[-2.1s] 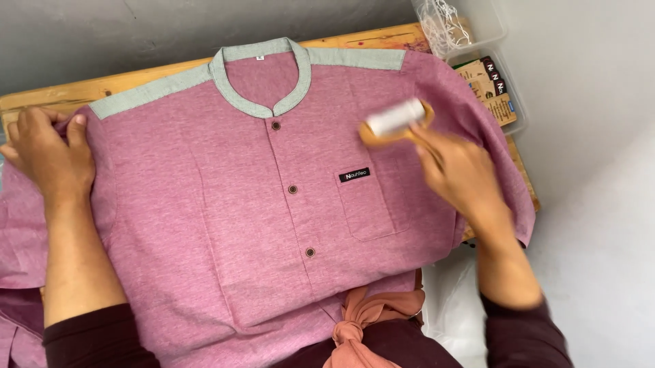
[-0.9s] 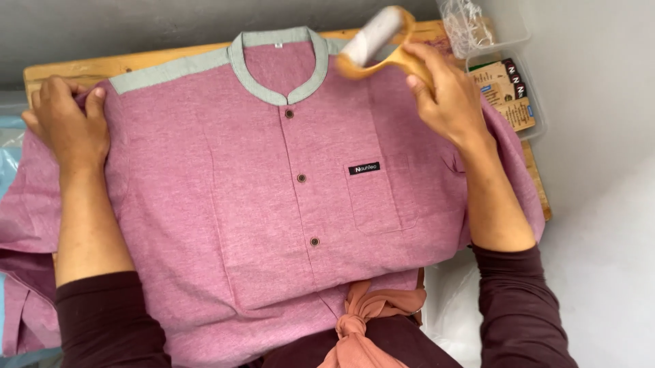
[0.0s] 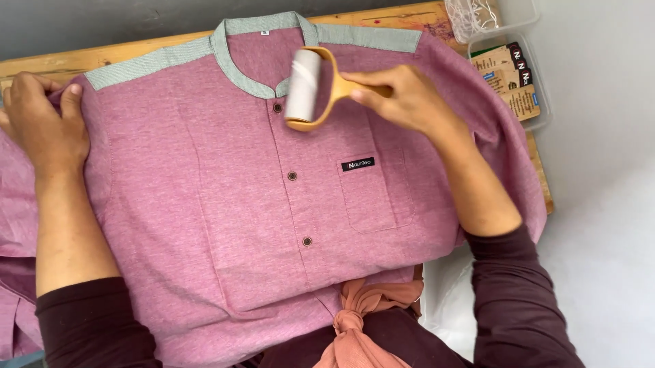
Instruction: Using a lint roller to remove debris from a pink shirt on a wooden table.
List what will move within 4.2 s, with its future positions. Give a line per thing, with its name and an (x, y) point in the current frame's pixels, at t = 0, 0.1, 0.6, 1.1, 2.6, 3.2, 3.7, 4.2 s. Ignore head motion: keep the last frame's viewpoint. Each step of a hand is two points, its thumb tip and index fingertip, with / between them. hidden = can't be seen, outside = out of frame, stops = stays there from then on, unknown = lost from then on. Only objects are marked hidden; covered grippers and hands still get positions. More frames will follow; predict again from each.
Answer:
yellow-handled lint roller: (321, 88) (362, 95) (210, 144) (269, 128) (262, 195) (257, 205) (95, 264) (264, 186)
pink shirt with grey collar: (285, 184) (284, 184) (279, 187) (277, 185) (259, 192) (272, 188) (277, 189) (269, 198)
left hand: (76, 85)/(56, 93) (74, 85)/(55, 91) (72, 89)/(61, 94) (68, 85)/(52, 88) (42, 141)/(16, 109) (135, 324)/(115, 334) (119, 323)/(109, 343) (70, 228)/(65, 213)
right hand: (358, 97)/(350, 77) (397, 103)/(390, 84) (235, 141)/(225, 123) (281, 115)/(274, 101) (292, 194)/(278, 176) (295, 208)/(268, 199) (147, 262)/(117, 255) (297, 188)/(277, 177)

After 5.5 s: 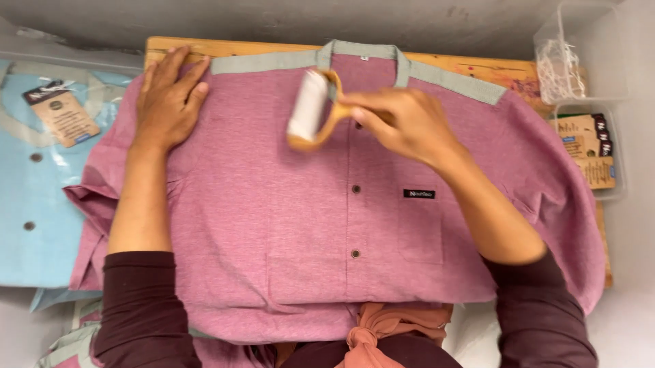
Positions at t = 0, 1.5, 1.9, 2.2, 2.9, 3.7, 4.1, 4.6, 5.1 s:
yellow-handled lint roller: (321, 108) (419, 242) (543, 272) (357, 257) (337, 243) (314, 186) (290, 176) (348, 55) (476, 177)
pink shirt with grey collar: (346, 192) (358, 199) (343, 202) (345, 195) (346, 197) (342, 202) (347, 196) stops
left hand: (205, 83)/(207, 58) (139, 257)/(118, 232) (159, 326)/(158, 321) (173, 308)/(164, 316) (159, 296)/(164, 287) (155, 160)/(158, 150) (208, 78)/(195, 59) (210, 73)/(192, 75) (207, 72)/(190, 75)
right hand: (355, 113)/(341, 100) (463, 256)/(447, 239) (592, 290)/(571, 268) (403, 267)/(382, 249) (366, 258)/(348, 237) (341, 195)/(326, 178) (324, 183)/(305, 171) (372, 86)/(370, 58) (500, 209)/(498, 176)

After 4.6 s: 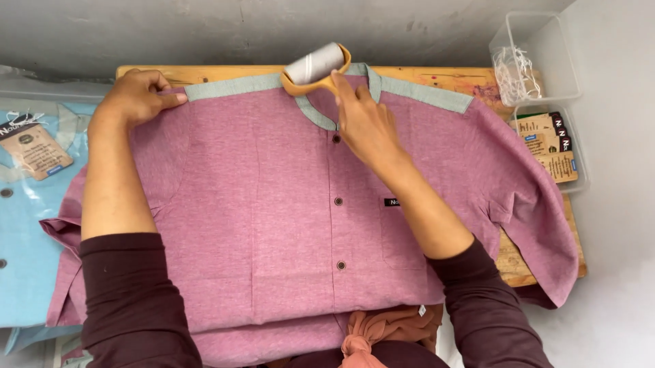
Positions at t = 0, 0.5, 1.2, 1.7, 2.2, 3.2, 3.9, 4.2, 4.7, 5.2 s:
yellow-handled lint roller: (318, 74) (450, 179) (521, 268) (429, 236) (603, 160) (581, 149) stops
pink shirt with grey collar: (330, 205) (326, 207) (314, 207) (309, 203) (321, 201) (321, 202) (340, 220) (323, 189) (319, 185) (319, 185)
left hand: (185, 97)/(167, 100) (183, 96)/(166, 101) (173, 96)/(151, 96) (173, 95)/(152, 98) (180, 150)/(148, 106) (140, 340)/(140, 318) (22, 254)/(40, 272) (85, 69)/(90, 75) (155, 91)/(155, 91) (155, 92)/(152, 87)
right hand: (344, 101)/(339, 75) (473, 208)/(468, 178) (554, 306)/(539, 273) (458, 256)/(443, 237) (580, 206)/(606, 176) (481, 286)/(469, 271) (616, 210)/(608, 213) (543, 100)/(541, 83) (396, 229)/(381, 223) (413, 349)/(385, 338)

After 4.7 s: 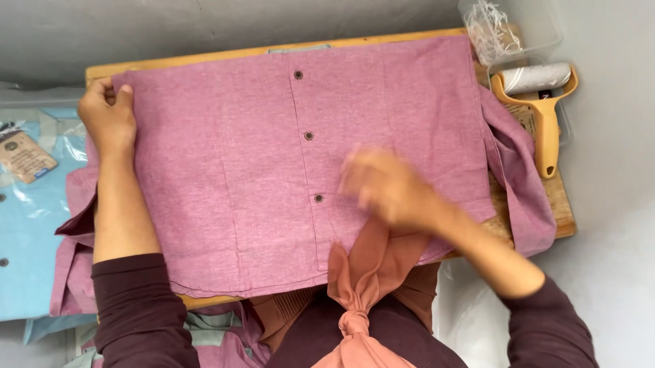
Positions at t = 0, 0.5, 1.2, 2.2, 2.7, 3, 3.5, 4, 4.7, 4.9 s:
yellow-handled lint roller: (539, 95) (539, 95) (490, 51) (288, 79) (172, 82) (351, 72) (337, 77) (424, 177) (414, 117) (457, 189)
left hand: (125, 87)/(125, 87) (126, 88)/(122, 83) (102, 98)/(99, 74) (113, 96)/(95, 82) (120, 100)/(98, 82) (121, 101)/(98, 78) (119, 101)/(102, 81) (119, 101)/(104, 81) stops
right hand: (363, 196)/(347, 191) (392, 313)/(368, 306) (497, 106)/(501, 71) (316, 74)/(295, 66) (206, 77)/(186, 69) (386, 76)/(367, 61) (360, 96)/(352, 74) (450, 203)/(440, 173) (434, 150)/(428, 123) (479, 221)/(470, 191)

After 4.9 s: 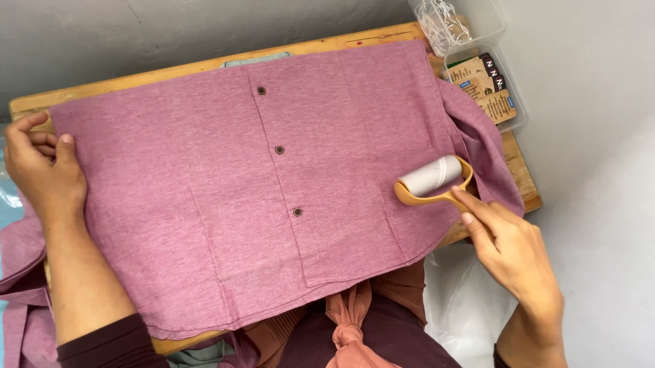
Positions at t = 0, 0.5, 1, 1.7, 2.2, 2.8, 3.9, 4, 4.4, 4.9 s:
yellow-handled lint roller: (437, 186) (391, 57) (440, 159) (453, 183) (487, 205) (424, 223) (329, 94) (298, 92) (371, 89) (94, 183)
left hand: (64, 141)/(45, 120) (67, 140)/(60, 124) (66, 142)/(64, 127) (50, 140)/(61, 118) (138, 300)/(102, 292) (140, 284)/(86, 285) (100, 169)/(62, 152) (100, 168)/(62, 152) (73, 168)/(42, 152) outside
right hand: (462, 214)/(450, 187) (406, 85)/(401, 60) (477, 187)/(469, 160) (492, 199)/(476, 177) (530, 213)/(508, 193) (470, 219)/(446, 205) (371, 90)/(357, 76) (342, 86)/(327, 73) (412, 90)/(393, 77) (132, 175)/(114, 164)

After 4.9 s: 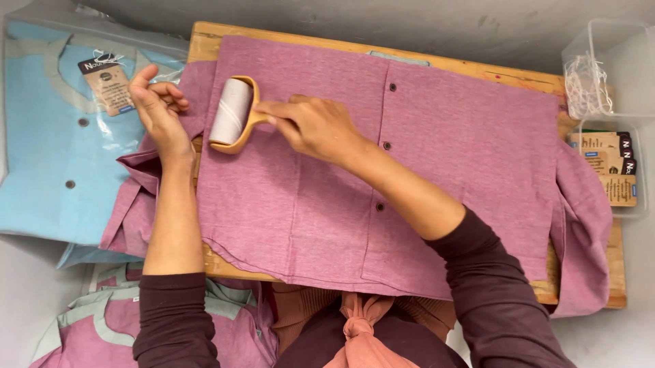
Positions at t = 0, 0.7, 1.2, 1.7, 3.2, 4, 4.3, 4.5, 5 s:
yellow-handled lint roller: (243, 114) (282, 86) (388, 105) (267, 38) (298, 202) (306, 240) (276, 231) (385, 232) (254, 162)
left hand: (135, 91)/(155, 69) (147, 84)/(169, 70) (156, 81)/(175, 70) (217, 94)/(199, 77) (171, 87)/(185, 69) (127, 94)/(173, 65) (136, 92)/(174, 66) (200, 86)/(194, 72) (213, 97)/(204, 75)
right hand: (274, 120)/(260, 106) (309, 84)/(298, 73) (420, 103)/(408, 91) (297, 44)/(285, 32) (330, 217)/(312, 196) (339, 263)/(319, 240) (317, 247)/(297, 230) (423, 243)/(397, 223) (294, 154)/(273, 148)

